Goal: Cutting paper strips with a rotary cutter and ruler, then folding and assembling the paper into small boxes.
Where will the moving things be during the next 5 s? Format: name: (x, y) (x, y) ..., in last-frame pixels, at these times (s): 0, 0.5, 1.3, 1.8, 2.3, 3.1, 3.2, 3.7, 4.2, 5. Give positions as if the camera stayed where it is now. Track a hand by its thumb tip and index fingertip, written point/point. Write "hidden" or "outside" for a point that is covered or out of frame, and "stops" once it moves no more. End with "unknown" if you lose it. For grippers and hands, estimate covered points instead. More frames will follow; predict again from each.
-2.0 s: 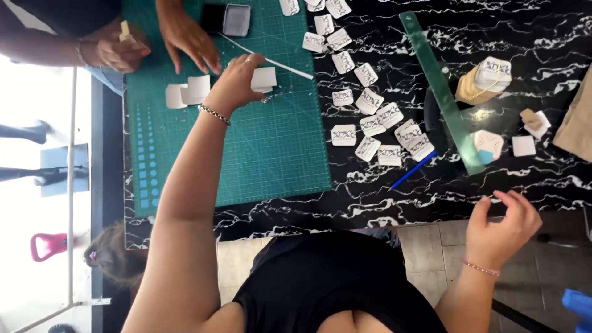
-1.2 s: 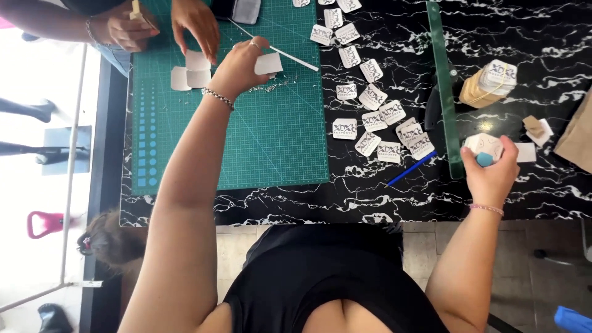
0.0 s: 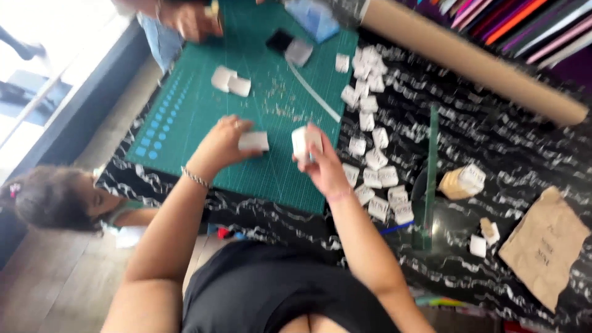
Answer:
small white paper card: hidden (257, 129) (291, 139) (291, 141) (283, 132) (291, 140) (290, 140) (289, 134) (292, 142) (288, 137)
left hand: (255, 154)/(251, 126) (251, 126)/(247, 127) (283, 142)/(280, 141) (283, 144)/(282, 142) (281, 135)/(274, 128) (294, 141)/(284, 135) (292, 142)/(285, 123) (287, 131)/(278, 131) (295, 142)/(289, 135) (288, 133)/(277, 134)

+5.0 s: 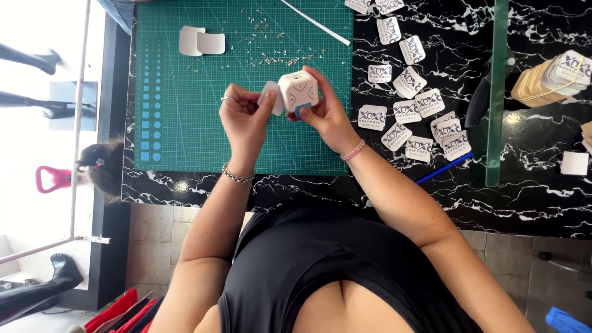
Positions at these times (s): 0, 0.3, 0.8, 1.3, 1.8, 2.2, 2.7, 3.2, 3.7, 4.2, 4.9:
white corner punch with blue button: (299, 92) (298, 91) (304, 87) (303, 86) (303, 87) (303, 87) (303, 87) (303, 86) (303, 86) (305, 88) (309, 85)
small white paper card: (191, 41) (191, 41) (181, 30) (171, 19) (189, 39) hidden hidden hidden hidden hidden hidden
small white paper card: (272, 98) (271, 99) (207, 38) (184, 19) (192, 40) stops
left hand: (272, 91)/(259, 97) (268, 93)/(262, 87) (200, 34)/(195, 37) (162, 23)/(168, 8) (177, 38)/(180, 50) (188, 28)/(170, 26) (212, 46)/(187, 16) (241, 110)/(234, 106) (225, 92)/(184, 62) (266, 89)/(245, 49) (266, 21)/outside
right hand: (298, 109)/(306, 67) (300, 108)/(309, 67) (305, 104)/(312, 68) (305, 103)/(311, 68) (306, 103)/(311, 68) (307, 103)/(311, 68) (307, 104)/(311, 69) (307, 101)/(312, 66) (306, 103)/(311, 67) (306, 103)/(312, 68) (312, 100)/(316, 67)

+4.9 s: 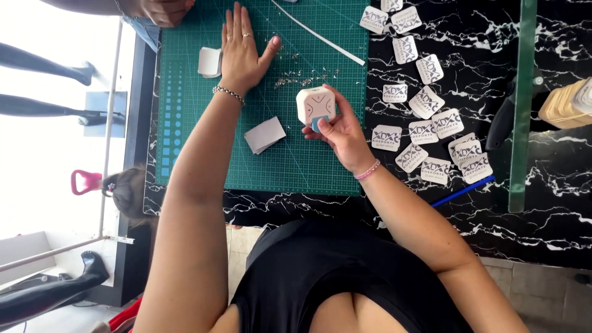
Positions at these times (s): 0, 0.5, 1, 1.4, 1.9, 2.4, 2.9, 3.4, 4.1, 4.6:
white corner punch with blue button: (316, 105) (316, 106) (318, 106) (322, 102) (316, 105) (312, 106) (312, 111) (313, 109) (310, 114) (307, 113)
small white paper card: hidden hidden hidden hidden (268, 128) (278, 114) (288, 117) (276, 112) (281, 125) (279, 121)
left hand: (277, 41)/(244, 7) (312, 93)/(325, 52) (294, 53)/(274, 12) (312, 71)/(315, 44) (269, 126)/(261, 123) (272, 112)/(271, 114) (285, 114)/(284, 118) (272, 114)/(262, 108) (286, 124)/(274, 107) (280, 121)/(271, 108)
right hand: (318, 121)/(324, 87) (319, 123)/(323, 89) (321, 120)/(324, 87) (326, 117)/(328, 84) (321, 118)/(324, 85) (316, 121)/(322, 87) (312, 125)/(318, 89) (317, 124)/(322, 88) (309, 129)/(316, 90) (310, 128)/(314, 89)

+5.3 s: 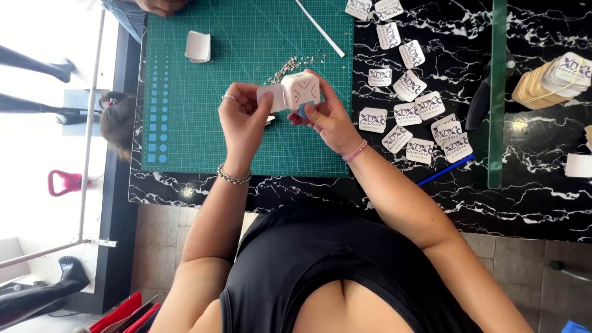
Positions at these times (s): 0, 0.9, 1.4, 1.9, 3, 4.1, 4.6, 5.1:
small white paper card: (271, 98) (276, 102) (263, 97) (266, 98) (274, 105) (201, 47) stops
left hand: (268, 95)/(262, 91) (276, 102)/(263, 107) (264, 97)/(259, 80) (265, 95)/(253, 98) (282, 102)/(265, 103) (257, 99)/(244, 88) (259, 116)/(252, 109) (249, 110)/(248, 107)

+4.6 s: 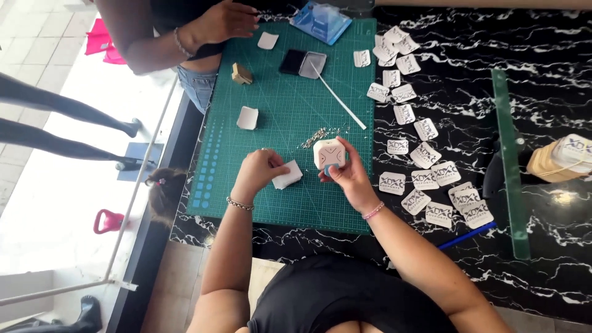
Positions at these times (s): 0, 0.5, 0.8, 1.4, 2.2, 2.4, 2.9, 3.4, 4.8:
small white paper card: (288, 172) (285, 169) (287, 151) (308, 157) (302, 152) (305, 155) (302, 158) (308, 155) (307, 159)
left hand: (288, 172)/(283, 167) (280, 167)/(280, 164) (279, 152)/(277, 155) (304, 155)/(299, 160) (300, 152)/(292, 153) (308, 155)/(297, 157) (304, 156)/(300, 153) (311, 157)/(303, 165) (313, 154)/(302, 153)

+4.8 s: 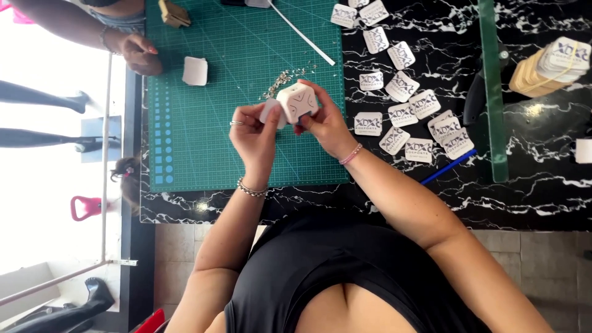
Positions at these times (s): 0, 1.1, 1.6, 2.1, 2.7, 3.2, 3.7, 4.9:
small white paper card: (273, 113) (200, 75) stops
small white paper card: hidden hidden (248, 132) (241, 132) (269, 112) (264, 103) (270, 107) (272, 108)
left hand: (277, 107)/(265, 107) (252, 129)/(243, 125) (241, 127)/(240, 127) (230, 122)/(231, 122) (260, 105)/(257, 107) (256, 97)/(253, 97) (272, 109)/(272, 109) (271, 113)/(269, 114)

